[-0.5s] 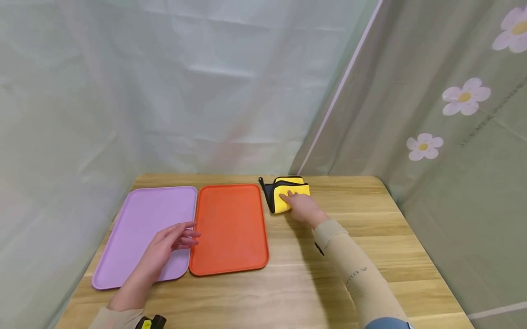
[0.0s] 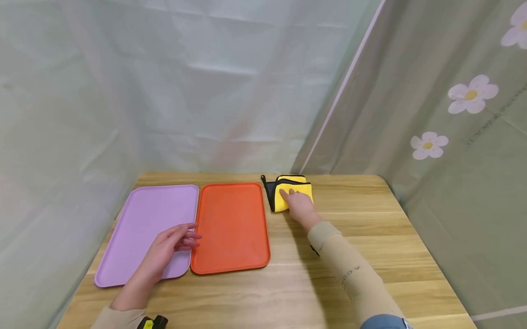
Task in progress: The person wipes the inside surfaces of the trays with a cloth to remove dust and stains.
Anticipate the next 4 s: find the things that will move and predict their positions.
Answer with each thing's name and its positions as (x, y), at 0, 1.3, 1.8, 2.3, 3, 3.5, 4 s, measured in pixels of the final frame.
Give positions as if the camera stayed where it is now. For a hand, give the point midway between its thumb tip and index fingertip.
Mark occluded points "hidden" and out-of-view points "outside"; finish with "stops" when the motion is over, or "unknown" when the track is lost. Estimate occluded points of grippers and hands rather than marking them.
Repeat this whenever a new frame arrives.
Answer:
yellow cloth with black trim: (289, 194) (299, 189) (319, 196) (327, 200) stops
left hand: (182, 226) (183, 226) (181, 227) (188, 224) (193, 219) stops
right hand: (277, 198) (301, 189) (323, 194) (331, 196) (329, 197) stops

